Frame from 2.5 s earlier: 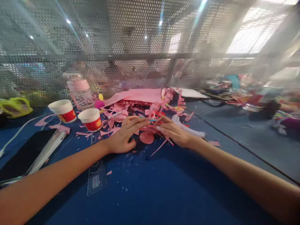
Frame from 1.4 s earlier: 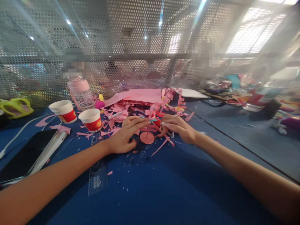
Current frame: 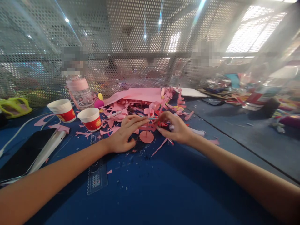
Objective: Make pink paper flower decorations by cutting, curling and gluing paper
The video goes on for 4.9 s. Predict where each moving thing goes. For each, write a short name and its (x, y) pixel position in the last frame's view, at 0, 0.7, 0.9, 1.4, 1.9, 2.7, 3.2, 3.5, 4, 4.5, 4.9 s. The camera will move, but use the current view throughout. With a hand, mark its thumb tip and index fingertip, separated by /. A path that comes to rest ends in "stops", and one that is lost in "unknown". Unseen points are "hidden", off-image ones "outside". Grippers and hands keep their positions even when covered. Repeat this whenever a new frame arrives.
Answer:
pink and red paper disc: (147, 137) (147, 137) (147, 137) (147, 137) (147, 137) (150, 130) (149, 132) (151, 138) stops
bunch of pink paper scraps: hidden (148, 128) (148, 127) (149, 126) (150, 125) (155, 116) (156, 116) (162, 114) (162, 112) (162, 111) (157, 117)
left hand: (131, 139)/(151, 121) (129, 139)/(150, 122) (130, 140)/(151, 122) (130, 138)/(149, 122) (129, 135)/(143, 121) (129, 133)/(137, 117) (130, 131)/(135, 114) (134, 127)/(133, 118) (149, 147)/(143, 120) (149, 145)/(145, 124) (146, 142)/(140, 122)
right hand: (158, 128)/(158, 123) (148, 135)/(145, 133) (146, 133)/(144, 130) (146, 131)/(146, 132) (146, 132)/(145, 129) (151, 123)/(150, 122) (150, 125)/(149, 124) (156, 120)/(155, 123) (156, 118)/(159, 124) (156, 117)/(157, 120) (151, 126)/(164, 132)

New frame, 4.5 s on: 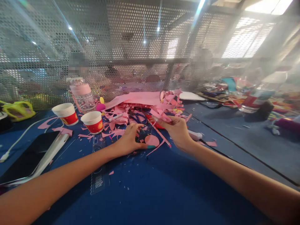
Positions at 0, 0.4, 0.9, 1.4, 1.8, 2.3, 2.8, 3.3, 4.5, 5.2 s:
pink and red paper disc: (152, 141) (152, 141) (152, 141) (157, 138) (154, 135) (156, 133) (152, 134) (148, 132) (142, 121) (141, 122)
bunch of pink paper scraps: (160, 114) (157, 120) (159, 117) (159, 116) (162, 115) (164, 112) (164, 112) (163, 114) (156, 110) (156, 110)
left hand: (149, 147)/(145, 127) (146, 144)/(140, 124) (142, 141)/(140, 123) (147, 139)/(147, 125) (146, 139)/(150, 130) (144, 140)/(151, 131) (147, 144)/(154, 125) (141, 132)/(143, 118) (141, 124)/(136, 116) (140, 123)/(135, 114)
right hand: (155, 120)/(156, 123) (151, 129)/(163, 135) (155, 124)/(156, 127) (155, 124)/(158, 128) (157, 121)/(161, 126) (160, 118)/(170, 126) (159, 117)/(167, 125) (158, 118)/(159, 121) (151, 130)/(146, 129) (151, 129)/(147, 129)

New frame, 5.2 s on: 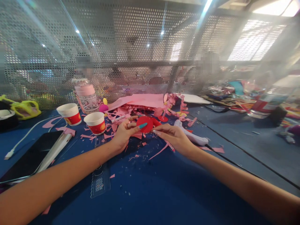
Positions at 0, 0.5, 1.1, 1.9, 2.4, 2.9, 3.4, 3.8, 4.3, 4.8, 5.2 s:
pink and red paper disc: (145, 124) (144, 123) (146, 124) (140, 120) (143, 122) (145, 123) (146, 126) (145, 124) (142, 123) (145, 125) (146, 125)
left hand: (143, 126)/(138, 116) (141, 124)/(136, 117) (143, 125)/(138, 115) (138, 121)/(134, 116) (141, 124)/(135, 115) (142, 124)/(137, 117) (143, 126)/(139, 119) (142, 125)/(138, 118) (140, 124)/(135, 118) (142, 126)/(137, 118) (143, 126)/(138, 119)
right hand: (154, 132)/(150, 132) (157, 129)/(151, 130) (152, 136)/(149, 134) (157, 126)/(156, 132) (156, 128)/(160, 136) (160, 123)/(155, 130) (158, 130)/(153, 127) (157, 131)/(153, 129) (158, 132)/(153, 132) (156, 133)/(151, 132) (155, 132)/(152, 132)

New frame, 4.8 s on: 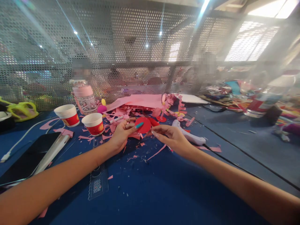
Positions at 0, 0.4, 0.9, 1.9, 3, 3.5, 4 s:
pink and red paper disc: (143, 125) (144, 126) (144, 127) (141, 124) (143, 123) (149, 125) (150, 123)
left hand: (140, 126)/(135, 119) (141, 126)/(136, 119) (141, 127)/(137, 120) (139, 125)/(134, 117) (139, 125)/(135, 119) (142, 129)/(140, 119) (133, 120)/(124, 119)
right hand: (153, 133)/(149, 132) (153, 133)/(150, 132) (153, 135)/(150, 134) (152, 131)/(156, 133) (161, 123)/(159, 126) (153, 129)/(153, 128) (156, 126)/(157, 126)

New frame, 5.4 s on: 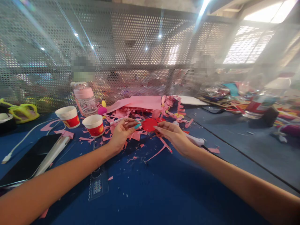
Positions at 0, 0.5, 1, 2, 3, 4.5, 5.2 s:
pink and red paper disc: (150, 125) (150, 125) (149, 126) (149, 126) (149, 126) (143, 127) (144, 125)
left hand: (138, 127)/(133, 121) (139, 128)/(132, 121) (137, 126)/(132, 121) (137, 131)/(131, 120) (136, 123)/(135, 120) (140, 129)/(138, 135) (135, 123)/(136, 130)
right hand: (156, 128)/(157, 127) (155, 128)/(156, 127) (155, 128)/(156, 127) (155, 128)/(156, 127) (155, 128)/(156, 127) (150, 135)/(149, 132) (152, 133)/(150, 131)

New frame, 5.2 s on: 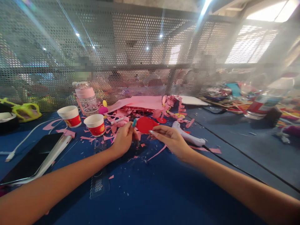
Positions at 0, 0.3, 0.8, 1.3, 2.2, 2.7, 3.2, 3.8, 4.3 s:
pink and red paper disc: (144, 125) (142, 128) (144, 127) (146, 126) (151, 129) (149, 138) (146, 136) (138, 131) (144, 132)
white hot glue gun: (187, 136) (187, 136) (187, 136) (187, 136) (187, 136) (187, 136) (187, 136) (181, 131) (180, 128)
left hand: (136, 123)/(137, 130) (143, 130)/(140, 133) (143, 130)/(139, 136) (136, 124)/(137, 135) (137, 125)/(135, 130) (151, 149)/(150, 126) (149, 144)/(146, 130) (136, 126)/(144, 129) (149, 138)/(145, 126)
right hand: (152, 133)/(151, 131) (149, 136)/(148, 133) (150, 136)/(149, 133) (151, 134)/(151, 134) (151, 134)/(149, 137) (158, 134)/(147, 132) (157, 135)/(149, 127) (180, 139)/(184, 128) (180, 132)/(189, 124)

